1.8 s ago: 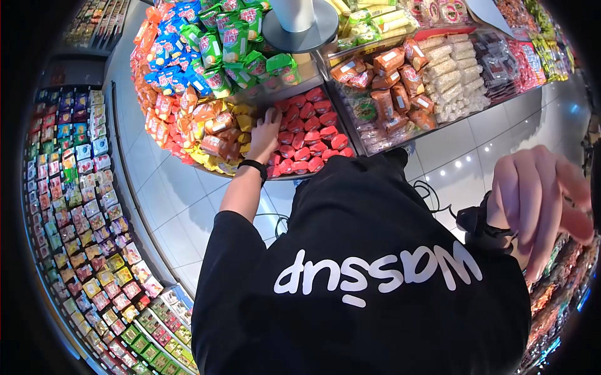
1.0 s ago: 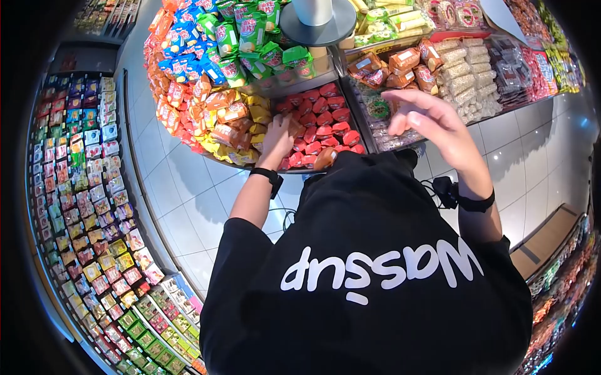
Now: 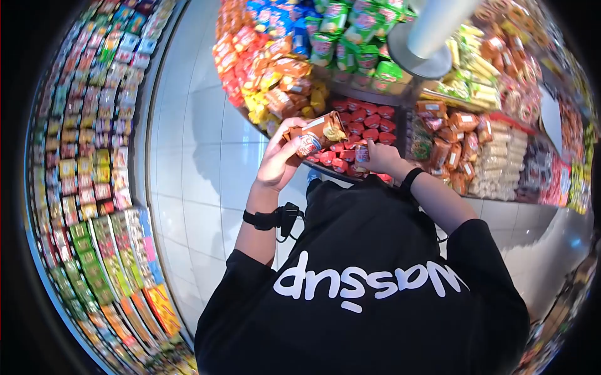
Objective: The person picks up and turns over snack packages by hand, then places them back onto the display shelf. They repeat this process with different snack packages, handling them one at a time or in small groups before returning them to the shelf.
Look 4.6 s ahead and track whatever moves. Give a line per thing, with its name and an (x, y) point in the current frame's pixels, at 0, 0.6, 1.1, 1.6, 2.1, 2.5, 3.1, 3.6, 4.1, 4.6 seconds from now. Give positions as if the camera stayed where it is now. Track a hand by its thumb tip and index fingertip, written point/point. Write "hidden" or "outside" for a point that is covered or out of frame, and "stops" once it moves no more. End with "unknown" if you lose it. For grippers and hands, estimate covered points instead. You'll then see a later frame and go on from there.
brown snack pack: (317, 134) (302, 145) (315, 132) (359, 132) (387, 146) (411, 168) (423, 159) (417, 161) stops
brown snack pack: (362, 156) (349, 158) (382, 151) (442, 172) (457, 182) (446, 188) (445, 184) stops
left hand: (298, 139)/(303, 120) (303, 164)/(297, 128) (315, 147)/(308, 115) (357, 148)/(354, 114) (388, 152)/(385, 138) (416, 170)/(409, 158) (425, 165)/(419, 151) (351, 154)/(347, 149) (270, 165)/(270, 161) (287, 175)/(286, 169)
right hand: (359, 166)/(371, 141) (357, 171)/(363, 150) (392, 166)/(395, 133) (427, 185)/(445, 156) (452, 188)/(456, 185) (437, 194)/(438, 198) (437, 187)/(429, 202) (405, 178)/(409, 180) (370, 177)/(377, 166) (376, 174)/(378, 172)

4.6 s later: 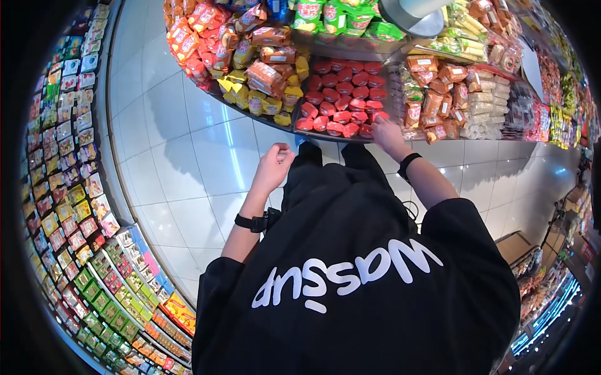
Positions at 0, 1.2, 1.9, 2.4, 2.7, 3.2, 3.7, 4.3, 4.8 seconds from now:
red snack pack: hidden (255, 120) (237, 92) (243, 82) (241, 83) (238, 88) (282, 82) (382, 128) (430, 231)
red snack pack: hidden hidden hidden hidden (378, 117) (382, 112) (344, 108) (401, 162) (437, 265)
red snack pack: hidden hidden hidden hidden hidden (387, 130) (374, 127) (434, 167) (464, 212)
left hand: (292, 153)/(287, 147) (263, 127)/(260, 118) (243, 102)/(244, 91) (249, 92)/(249, 82) (246, 94)/(247, 82) (237, 94)/(245, 85) (284, 83)/(299, 75) (390, 152)/(396, 130) (415, 285)/(441, 233)
right hand: (374, 132)/(376, 130) (371, 129)/(381, 114) (371, 129)/(380, 115) (372, 126)/(379, 119) (378, 124)/(382, 124) (396, 124)/(400, 123) (391, 110)/(389, 106) (442, 151)/(441, 147) (464, 223)/(470, 206)

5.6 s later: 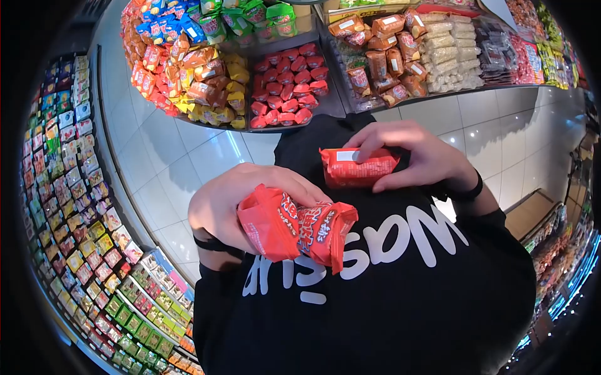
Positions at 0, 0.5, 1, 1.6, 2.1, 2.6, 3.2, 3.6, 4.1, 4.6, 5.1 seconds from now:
red snack pack: (269, 221) (270, 225) (282, 229) (288, 213) (289, 195) (274, 188) (213, 210) (170, 238) (179, 267) (197, 270) (219, 225)
red snack pack: (326, 232) (327, 230) (336, 228) (334, 222) (326, 232) (325, 213) (274, 229) (223, 254) (222, 276) (243, 275) (247, 255)
red snack pack: (359, 167) (357, 158) (364, 174) (365, 192) (367, 208) (363, 192) hidden hidden hidden hidden (269, 250)
left hand: (273, 263)/(309, 204) (282, 258)/(310, 201) (295, 264)/(315, 203) (303, 260)/(314, 197) (300, 228)/(301, 171) (252, 181)/(280, 168) (195, 214)/(217, 187) (181, 248)/(159, 227) (184, 271)/(167, 263) (200, 274)/(185, 264) (224, 239)/(219, 217)
right hand: (380, 186)/(362, 157) (379, 173)/(349, 132) (382, 188)/(358, 152) (375, 208)/(343, 177) (350, 239)/(324, 203) (345, 226)/(322, 188) (287, 246)/(268, 211) (232, 269)/(218, 239) (229, 289)/(217, 262) (250, 287)/(240, 261) (261, 267)/(247, 243)

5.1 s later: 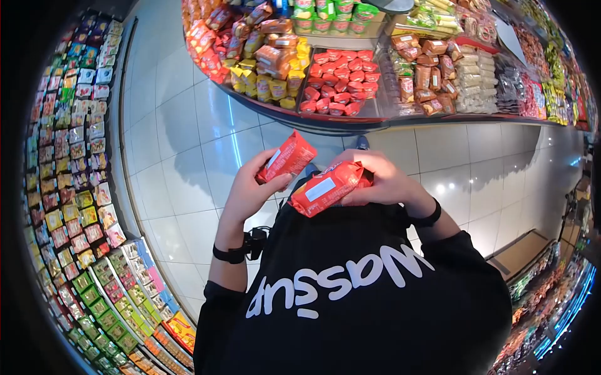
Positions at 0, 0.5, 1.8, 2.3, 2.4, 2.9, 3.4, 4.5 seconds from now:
red snack pack: (286, 159) (415, 105) (371, 67) (296, 52) (289, 51) (257, 61) (253, 67) (251, 70)
red snack pack: (328, 188) (427, 129) (378, 82) (293, 58) (288, 55) (268, 57) (265, 65) (263, 67)
red snack pack: (362, 180) (444, 137) (403, 83) (319, 57) (312, 54) (377, 82) (379, 102) (371, 105)
left hand: (290, 176)/(286, 154) (419, 122)/(407, 98) (379, 108)/(363, 62) (294, 84)/(294, 50) (283, 80)/(288, 49) (262, 73)/(273, 55) (259, 85)/(268, 62) (261, 85)/(267, 64)
right hand: (343, 204)/(333, 171) (438, 143)/(425, 126) (399, 99)/(392, 84) (304, 75)/(313, 68) (296, 73)/(303, 66) (374, 87)/(380, 80) (380, 107)/(383, 95) (373, 107)/(377, 102)

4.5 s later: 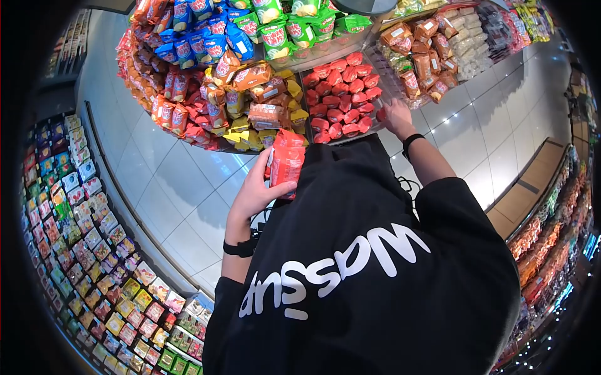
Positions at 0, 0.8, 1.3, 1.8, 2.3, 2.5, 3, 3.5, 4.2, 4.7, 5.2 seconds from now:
red snack pack: (271, 167) (280, 158) hidden hidden hidden hidden hidden hidden hidden hidden hidden
red snack pack: (286, 163) (294, 153) (321, 137) (335, 113) (322, 80) stops
red snack pack: (382, 113) (396, 108) (398, 103) (380, 95) (350, 85) hidden hidden hidden hidden hidden hidden
red snack pack: hidden hidden hidden hidden hidden hidden hidden hidden (429, 99) (423, 95) (400, 70)
red snack pack: hidden hidden hidden hidden hidden hidden hidden hidden (447, 118) (470, 110) (444, 62)
left hand: (296, 185)/(281, 147) (304, 171)/(288, 141) (325, 145)/(317, 131) (343, 116)/(335, 110) (332, 94)/(308, 86) (335, 112)/(327, 104) (303, 150)/(299, 140) (305, 153)/(300, 144) (388, 104)/(392, 103) (434, 122)/(404, 89) (399, 82)/(399, 67)
right hand: (385, 115)/(386, 108) (400, 106)/(408, 100) (408, 95)/(404, 105) (388, 94)/(384, 97) (354, 90)/(345, 81) (376, 89)/(370, 77) (372, 95)/(364, 78) (376, 100)/(368, 84) (452, 126)/(433, 83) (479, 121)/(458, 71) (465, 58)/(440, 39)

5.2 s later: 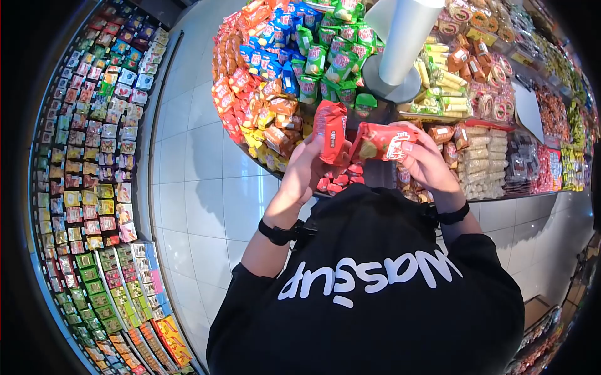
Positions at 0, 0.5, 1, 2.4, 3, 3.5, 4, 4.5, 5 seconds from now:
red snack pack: (331, 131) (343, 130) (337, 131) (330, 134) (334, 143) (337, 160) (341, 184) (321, 172) (326, 170)
red snack pack: (384, 142) (398, 139) (389, 141) (376, 161) (374, 169) (367, 178) (351, 205) (335, 167) (334, 163)
left hand: (319, 136)/(338, 132) (348, 151)/(347, 130) (345, 146)/(346, 125) (336, 163)/(337, 128) (341, 185)/(341, 135) (336, 184)/(343, 153) (345, 206)/(346, 188) (320, 160)/(330, 163) (325, 168)/(326, 175)
right hand: (405, 144)/(391, 124) (416, 152)/(405, 125) (396, 165)/(394, 123) (390, 173)/(383, 165) (391, 181)/(382, 171) (382, 187)/(370, 175) (370, 203)/(344, 183) (341, 183)/(336, 163) (337, 170)/(340, 157)

